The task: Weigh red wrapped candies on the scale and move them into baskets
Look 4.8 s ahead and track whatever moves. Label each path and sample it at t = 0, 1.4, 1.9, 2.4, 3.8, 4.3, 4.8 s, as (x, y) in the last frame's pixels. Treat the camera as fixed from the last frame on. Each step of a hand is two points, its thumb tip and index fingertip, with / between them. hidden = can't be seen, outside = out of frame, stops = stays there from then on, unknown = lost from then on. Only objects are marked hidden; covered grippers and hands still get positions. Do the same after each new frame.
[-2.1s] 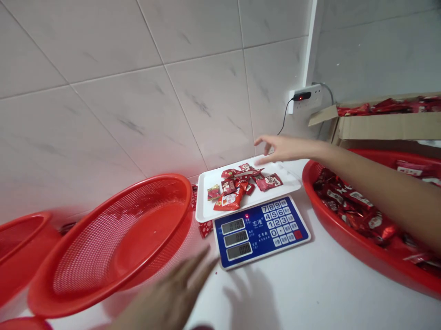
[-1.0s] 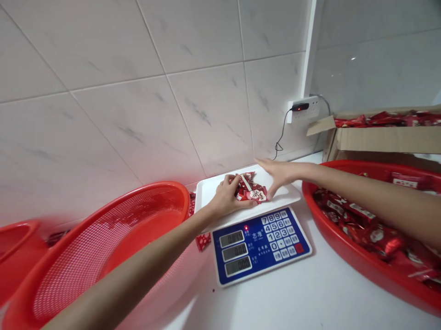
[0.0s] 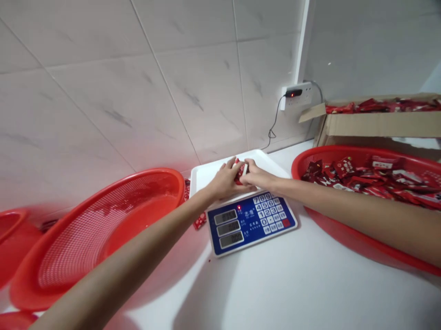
bunch of red wrapped candies: (240, 172) (118, 206) (135, 240) stops
single red wrapped candy: hidden (202, 195) (207, 191) (143, 198) hidden hidden hidden
left hand: (251, 190)/(250, 166) (137, 193)/(131, 193) (212, 192)/(214, 182) (162, 199)/(161, 196) (197, 205)/(199, 210) (198, 213)/(200, 219) (189, 236)/(190, 247)
right hand: (242, 187)/(241, 165) (243, 180)/(240, 173) (278, 165)/(270, 160) unknown

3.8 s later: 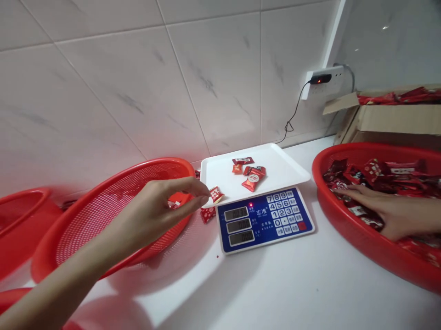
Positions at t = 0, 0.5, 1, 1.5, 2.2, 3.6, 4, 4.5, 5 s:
small handful of red and orange candies: hidden hidden hidden hidden hidden hidden (371, 164) (262, 162) (268, 143)
left hand: (207, 198)/(209, 202) (208, 207)/(210, 213) (198, 230)/(199, 241) (236, 176)/(237, 178) (225, 176)/(227, 180) (199, 175)/(202, 178) (193, 174)/(197, 178) (190, 176)/(193, 180) (194, 176)/(196, 179)
right hand: (377, 226)/(335, 187) (366, 170)/(351, 156) (242, 154)/(240, 148) (252, 148)/(245, 138) (252, 143)/(244, 141) unknown

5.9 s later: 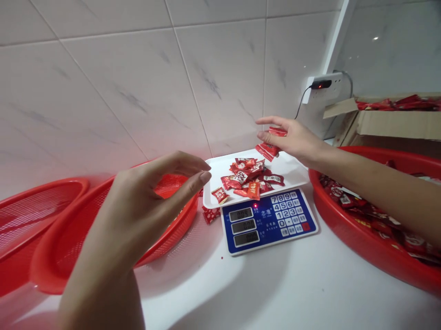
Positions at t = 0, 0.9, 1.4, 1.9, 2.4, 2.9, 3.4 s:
bunch of red wrapped candies: (248, 178) (248, 178) (248, 178) (245, 176) (255, 170) (250, 173) (249, 171)
small handful of red and orange candies: (271, 145) (277, 155) hidden hidden hidden hidden hidden
left hand: (207, 174)/(210, 178) (207, 177)/(210, 180) (223, 193)/(218, 176) (255, 200)/(228, 159) (252, 187)/(238, 146) (256, 167)/(256, 158) (253, 180)/(250, 159)
right hand: (253, 135)/(253, 125) (266, 157)/(259, 151) (359, 179)/(343, 172) (252, 203)/(241, 151) (266, 196)/(259, 148) (258, 195)/(251, 149) (249, 180)/(242, 166)

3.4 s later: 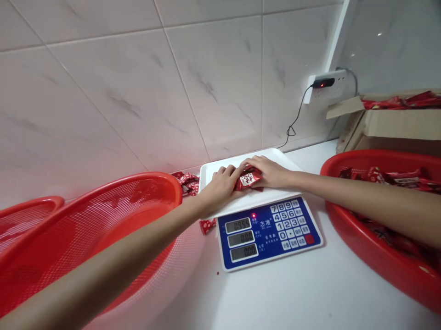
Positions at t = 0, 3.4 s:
bunch of red wrapped candies: (247, 179) (103, 284)
left hand: (252, 187)/(249, 164) (205, 153)/(201, 139)
right hand: (248, 187)/(240, 171) (264, 181)/(248, 158)

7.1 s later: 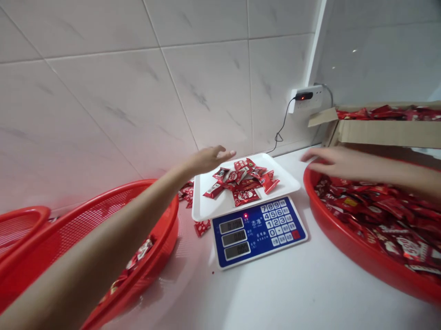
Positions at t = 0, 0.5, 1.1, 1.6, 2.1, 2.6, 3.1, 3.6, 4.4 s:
bunch of red wrapped candies: (243, 181) (243, 181) (243, 181) (243, 181) (244, 184) (243, 181) (246, 175) (248, 168) (230, 171)
left hand: (234, 152)/(227, 156) (220, 166)/(216, 169) (209, 170)/(206, 171) (209, 173)/(205, 170) (247, 176)/(244, 164) (253, 205)/(235, 160) (248, 188)/(245, 169) (243, 176)/(245, 165) (233, 166)/(230, 165)
right hand: (303, 168)/(299, 164) (337, 186)/(344, 190) (271, 157)/(264, 145) (275, 161)/(270, 149) (241, 166)/(236, 162) (250, 197)/(232, 163) (243, 188)/(242, 158) (242, 158)/(245, 154) (242, 169)/(243, 158)

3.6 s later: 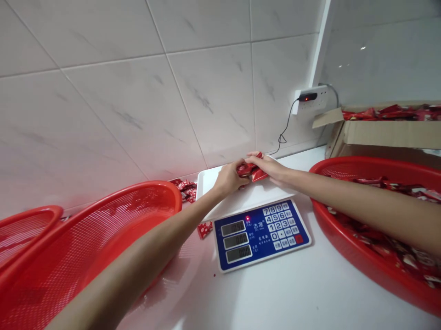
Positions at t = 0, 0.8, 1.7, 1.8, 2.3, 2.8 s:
bunch of red wrapped candies: (251, 171) (232, 174) (243, 187) (242, 185) (241, 176) (210, 165)
left hand: (246, 179)/(247, 167) (236, 168)/(232, 167) (253, 210)/(253, 165) (251, 207)/(254, 167) (249, 188)/(247, 170) (225, 173)/(221, 159)
right hand: (245, 160)/(247, 156) (244, 171)/(245, 160) (242, 170)/(237, 172) (242, 171)/(235, 171) (238, 157)/(252, 158) (255, 149)/(250, 152)

